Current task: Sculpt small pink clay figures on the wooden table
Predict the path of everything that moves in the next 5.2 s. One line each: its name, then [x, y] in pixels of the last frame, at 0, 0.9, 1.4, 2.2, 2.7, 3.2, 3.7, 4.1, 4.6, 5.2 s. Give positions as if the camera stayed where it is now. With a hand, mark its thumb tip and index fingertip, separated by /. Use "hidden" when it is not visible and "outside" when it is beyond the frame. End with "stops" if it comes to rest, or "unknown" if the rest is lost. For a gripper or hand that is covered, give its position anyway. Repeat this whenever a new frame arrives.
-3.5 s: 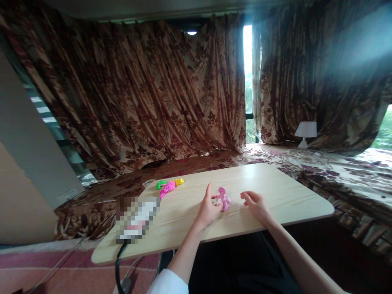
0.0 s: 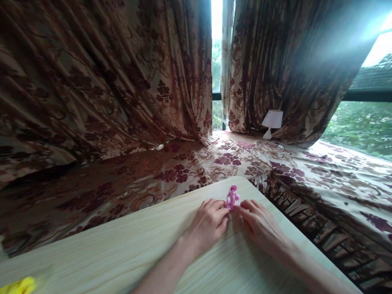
left hand: [227, 219]/[233, 215] [237, 200]/[239, 198] [235, 204]/[240, 198] [234, 204]/[233, 185] [233, 205]/[234, 186] [233, 205]/[236, 187] [231, 205]/[234, 187] [229, 204]/[232, 186] [227, 201]/[231, 187] [223, 208]/[226, 187]
right hand: [246, 219]/[234, 214] [245, 220]/[234, 210] [248, 223]/[237, 213] [243, 201]/[241, 189] [242, 200]/[238, 196] [248, 200]/[242, 191] [241, 202]/[238, 193] [240, 205]/[235, 196] [238, 204]/[234, 192] [236, 205]/[233, 193]

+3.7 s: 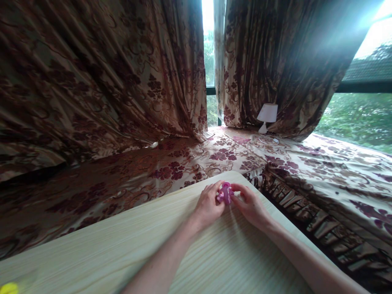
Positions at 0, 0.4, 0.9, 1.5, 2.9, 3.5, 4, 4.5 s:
left hand: [223, 200]/[226, 181] [220, 199]/[224, 181] [219, 196]/[223, 181] [214, 203]/[217, 182] [212, 204]/[216, 184] [221, 200]/[220, 181] [224, 197]/[226, 187] [224, 198]/[227, 188]
right hand: [233, 196]/[230, 187] [232, 199]/[227, 190] [230, 199]/[226, 187] [228, 199]/[226, 188] [233, 220]/[222, 210] [235, 216]/[224, 208] [236, 199]/[233, 191] [232, 198]/[229, 194]

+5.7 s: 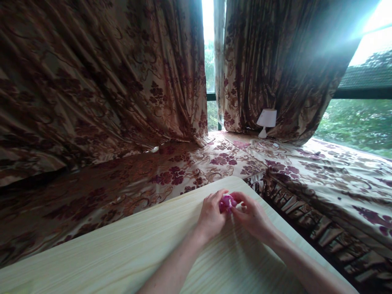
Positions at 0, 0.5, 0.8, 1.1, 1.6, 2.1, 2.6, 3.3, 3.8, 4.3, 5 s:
left hand: [227, 208]/[230, 192] [224, 209]/[227, 190] [225, 209]/[229, 191] [225, 209]/[228, 191] [208, 239]/[210, 214] unknown
right hand: [233, 206]/[230, 199] [230, 207]/[226, 204] [230, 205]/[226, 199] [232, 208]/[228, 195] [267, 284]/[254, 266] outside outside outside outside [236, 212]/[239, 198] [229, 204]/[229, 201]

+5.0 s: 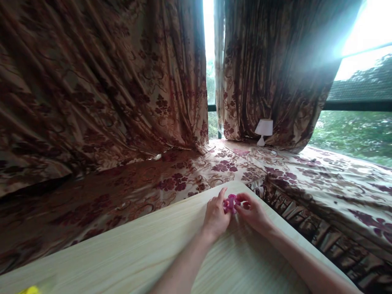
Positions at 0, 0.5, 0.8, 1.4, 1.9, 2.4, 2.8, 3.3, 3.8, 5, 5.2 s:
left hand: [229, 208]/[227, 187] [229, 207]/[227, 188] [230, 208]/[228, 189] [226, 204]/[228, 200] [227, 205]/[229, 202] [228, 204]/[229, 198] [229, 203]/[230, 202] [227, 205]/[228, 198] [229, 209]/[229, 191] [223, 213]/[225, 191] [224, 213]/[225, 191]
right hand: [234, 204]/[234, 202] [237, 203]/[233, 196] [237, 205]/[234, 197] [236, 203]/[234, 199] [235, 202]/[234, 200] [235, 203]/[234, 201] [236, 203]/[234, 201] [236, 206]/[234, 194] [242, 205]/[237, 201] [235, 206]/[232, 200] [234, 206]/[232, 203]

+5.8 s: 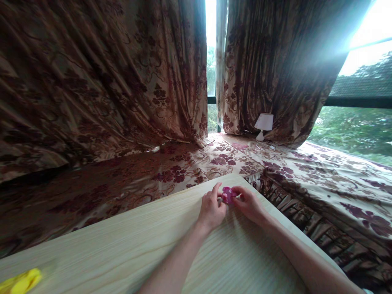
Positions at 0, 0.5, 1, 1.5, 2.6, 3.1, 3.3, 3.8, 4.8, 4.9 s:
left hand: [221, 202]/[223, 183] [222, 202]/[223, 183] [224, 202]/[224, 182] [222, 206]/[227, 185] [221, 207]/[224, 186] [221, 208]/[225, 186] [222, 207]/[225, 186] [232, 191]/[226, 175] [232, 187]/[224, 172] [231, 186]/[224, 172]
right hand: [233, 197]/[230, 193] [234, 197]/[230, 192] [239, 196]/[234, 191] [238, 197]/[233, 192] [238, 197]/[233, 191] [237, 197]/[232, 191] [238, 197]/[232, 191] [238, 195]/[233, 188] [233, 197]/[229, 183] [232, 197]/[229, 183]

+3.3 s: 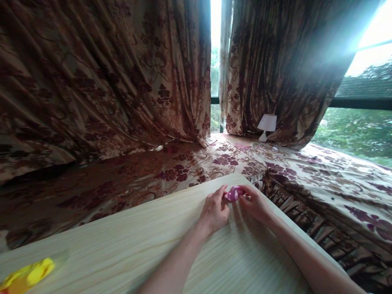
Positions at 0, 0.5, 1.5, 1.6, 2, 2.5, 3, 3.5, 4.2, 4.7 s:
left hand: [226, 205]/[229, 185] [235, 190]/[230, 174] [235, 186]/[227, 171] [234, 185]/[227, 171] [233, 187]/[227, 172] [227, 194]/[221, 178] unknown
right hand: [241, 196]/[235, 190] [241, 194]/[236, 187] [236, 196]/[232, 183] [235, 196]/[233, 183] [236, 194]/[234, 183] [262, 194]/[258, 181] outside/[245, 285] [243, 266]/[239, 237] [262, 241]/[255, 234] [242, 197]/[240, 187]

